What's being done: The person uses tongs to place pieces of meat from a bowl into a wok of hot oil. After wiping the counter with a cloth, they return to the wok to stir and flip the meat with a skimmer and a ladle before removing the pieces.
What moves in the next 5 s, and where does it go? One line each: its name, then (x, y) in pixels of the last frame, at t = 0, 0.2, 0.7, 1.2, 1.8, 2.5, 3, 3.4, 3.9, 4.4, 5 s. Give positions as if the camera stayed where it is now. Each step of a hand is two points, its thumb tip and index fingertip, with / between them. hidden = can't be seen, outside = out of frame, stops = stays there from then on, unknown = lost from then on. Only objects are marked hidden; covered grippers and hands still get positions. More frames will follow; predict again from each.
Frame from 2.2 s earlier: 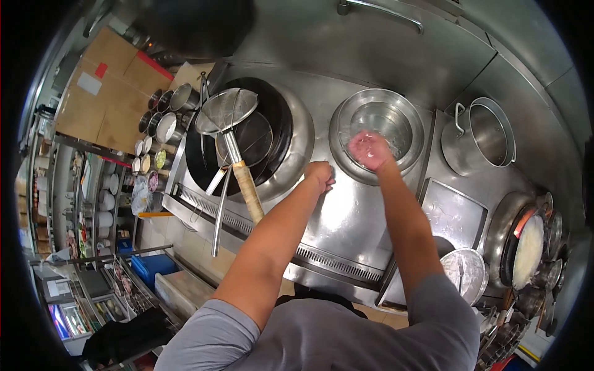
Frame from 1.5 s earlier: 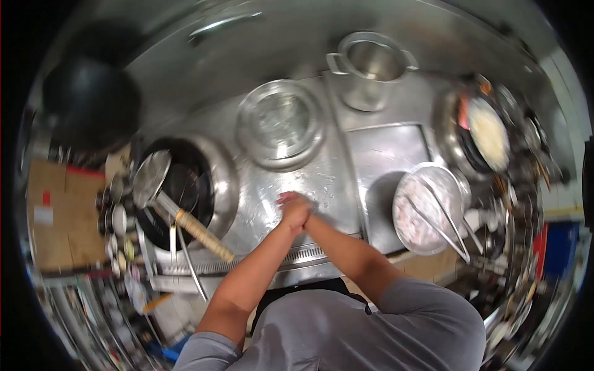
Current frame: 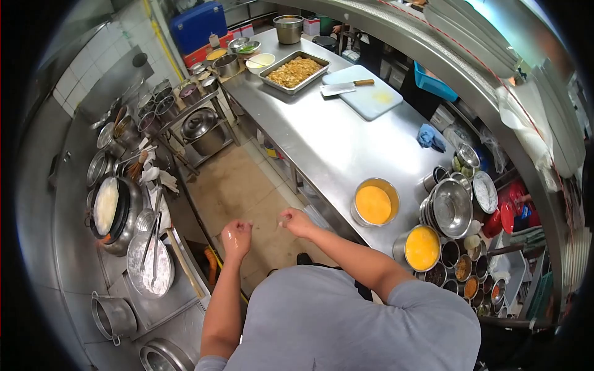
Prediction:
blue cloth: (427, 136) (427, 136) (427, 136) (389, 130) (322, 123) (298, 97) (306, 113) (290, 74) (278, 63) (280, 88) (261, 68)
white bowl with yellow contents: (261, 63) (261, 63) (261, 63) (261, 63) (261, 63) (271, 57) (275, 45) stops
metal tray of cooked food: (294, 72) (294, 72) (294, 72) (294, 72) (294, 72) (294, 72) (294, 72) (297, 70) (300, 65) (305, 61) (310, 58)
left hand: (247, 227)/(243, 223) (253, 202)/(250, 204) (241, 158)/(239, 164) (266, 135)/(265, 136) (272, 84)/(272, 88) (265, 62)/(264, 64) (265, 74)/(266, 83) (283, 80)/(286, 86) (287, 72)/(290, 78) (304, 69)/(306, 73) (231, 87)/(232, 89)
right hand: (281, 225)/(283, 215) (278, 211)/(279, 203) (304, 155)/(312, 151) (400, 142)/(406, 142) (328, 131)/(327, 125) (286, 117)/(292, 120) (304, 122)/(308, 121) (302, 67)/(310, 68) (286, 57)/(293, 57) (304, 76)/(312, 78) (264, 66)/(278, 62)

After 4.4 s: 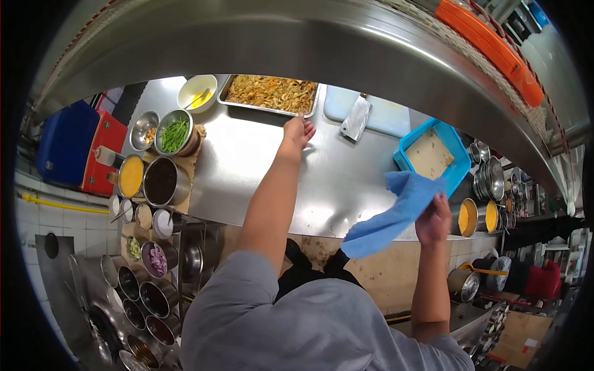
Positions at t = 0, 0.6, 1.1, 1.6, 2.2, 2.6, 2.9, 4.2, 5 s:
blue cloth: (394, 215) (236, 156) (303, 207) (232, 156) (343, 209) (447, 259) (448, 241) (434, 237) (424, 210)
left hand: (301, 115)/(306, 119) (240, 228)/(238, 226) (235, 226)/(229, 222) (239, 233)/(229, 226) (282, 248)/(269, 238) (375, 260)/(371, 247) (433, 244)/(432, 233) (438, 226)/(443, 211) (296, 236)/(284, 221)
right hand: (437, 194)/(431, 180) (231, 146)/(247, 125) (307, 220)/(315, 190) (223, 152)/(234, 123) (344, 241)/(353, 207) (448, 261)/(448, 254) (432, 257)/(448, 241) (437, 256)/(442, 243) (444, 210)/(446, 203)

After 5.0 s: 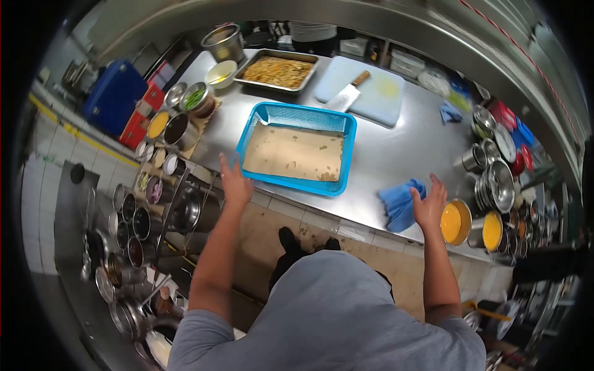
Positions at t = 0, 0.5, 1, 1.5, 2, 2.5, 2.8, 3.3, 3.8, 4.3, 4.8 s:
wire skimmer with wooden handle: (105, 283) (105, 283) (105, 283) (104, 284) (98, 335) outside outside outside outside outside (161, 370)
long metal spatula: hidden hidden (138, 299) (138, 299) (138, 299) (138, 295) (127, 310) (134, 326) (147, 344) (115, 337) (132, 331)
left hand: (246, 175)/(236, 156) (226, 191)/(223, 182) (119, 262)/(122, 260) (97, 273)/(98, 272) (99, 302)/(100, 308) (149, 338)/(150, 349) (179, 369)/outside (177, 361)/(177, 369) (182, 363)/(181, 369) (170, 370)/outside (166, 351)/(167, 357)
right hand: (411, 190)/(417, 186) (305, 182)/(305, 184) (158, 235)/(157, 232) (161, 273)/(150, 270) (156, 282)/(149, 286) (158, 286)/(151, 287) (135, 283)/(130, 287) (117, 302)/(121, 310) (137, 328)/(141, 336) (96, 313)/(99, 320) (118, 310)/(121, 318)

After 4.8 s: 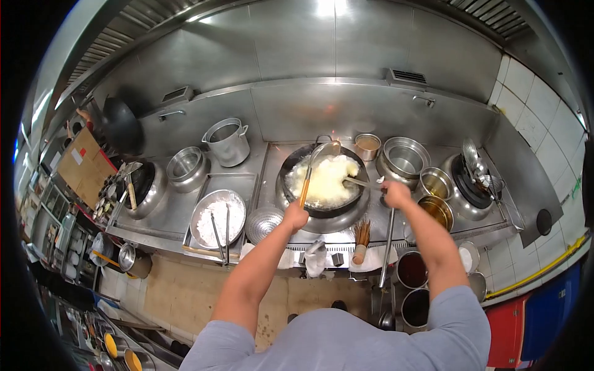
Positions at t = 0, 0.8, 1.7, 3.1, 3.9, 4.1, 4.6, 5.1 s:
wire skimmer with wooden handle: (324, 155) (308, 140) (299, 150) (304, 140) (308, 164) (299, 158) (308, 142) (318, 153)
long metal spatula: (364, 184) (369, 165) (335, 171) (346, 164) (342, 193) (337, 177) (381, 165) (354, 181)
left hand: (302, 211)/(303, 201) (281, 197)/(285, 183) (275, 203)/(278, 189) (278, 198)/(283, 182) (285, 228)/(285, 210) (277, 221)/(276, 201) (284, 194)/(281, 176) (289, 216)/(291, 198)
right hand: (390, 196)/(382, 189) (409, 172)/(400, 165) (357, 172)/(356, 172) (376, 175)/(371, 168) (356, 204)/(353, 197) (358, 186)/(357, 180) (414, 167)/(408, 161) (373, 195)/(370, 187)

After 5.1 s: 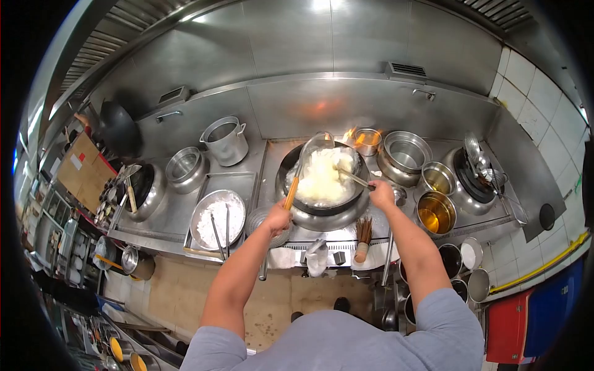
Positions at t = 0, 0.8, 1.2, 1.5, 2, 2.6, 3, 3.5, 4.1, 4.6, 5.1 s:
wire skimmer with wooden handle: (316, 151) (303, 161) (289, 164) (281, 167) (288, 149) (282, 172) (281, 172) (290, 155) (300, 175) (299, 165) (297, 173)
long metal spatula: (355, 178) (360, 191) (327, 192) (336, 181) (341, 207) (321, 184) (339, 181) (341, 189) (356, 182) (339, 182) (325, 200)
left hand: (289, 216)/(290, 198) (273, 218)/(273, 200) (272, 235)/(271, 216) (268, 230)/(270, 213) (271, 233)/(266, 211) (279, 228)/(274, 222) (275, 234)/(271, 227) (282, 238)/(278, 220) (289, 237)/(289, 233) (289, 235)/(288, 222) (285, 228)/(288, 226)
right hand: (374, 192)/(370, 184) (393, 193)/(390, 185) (340, 205)/(343, 199) (358, 193)/(360, 190) (368, 226)/(367, 226) (343, 203)/(342, 204) (371, 210)/(372, 198) (368, 217)/(368, 209) (376, 210)/(377, 203) (362, 211)/(362, 206) (361, 225)/(358, 222)

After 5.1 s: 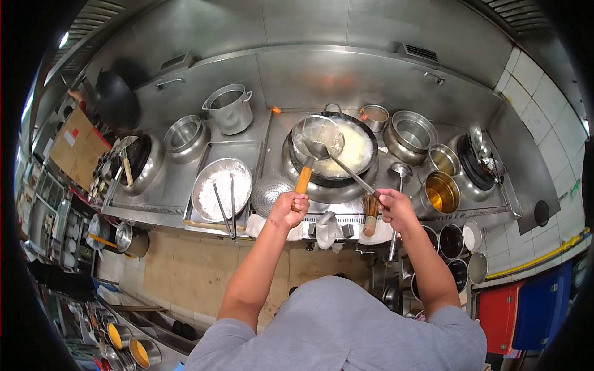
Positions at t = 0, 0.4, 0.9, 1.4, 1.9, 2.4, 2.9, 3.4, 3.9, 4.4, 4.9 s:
wire skimmer with wooden handle: (316, 139) (314, 127) (317, 129) (319, 129) (322, 124) (320, 128) (326, 131) (325, 138) (316, 122) (336, 120) (328, 132)
long metal spatula: (345, 169) (336, 154) (348, 162) (372, 160) (358, 158) (348, 157) (348, 161) (335, 170) (343, 155) (356, 153) (351, 147)
left hand: (302, 196)/(304, 195) (304, 196)/(299, 185) (309, 198)/(304, 186) (302, 202)/(300, 190) (302, 202)/(302, 191) (306, 208)/(304, 194) (309, 211)/(309, 196) (315, 211)/(312, 196) (297, 193)/(297, 184) (308, 200)/(307, 184) (299, 212)/(301, 192)
right hand: (382, 196)/(378, 192) (364, 186)/(364, 178) (372, 186)/(368, 185) (394, 194)/(394, 184) (386, 194)/(382, 189) (373, 191)/(371, 187) (372, 193)/(370, 191) (346, 200)/(344, 203) (366, 186)/(361, 186) (372, 187)/(370, 184) (371, 170)/(370, 172)

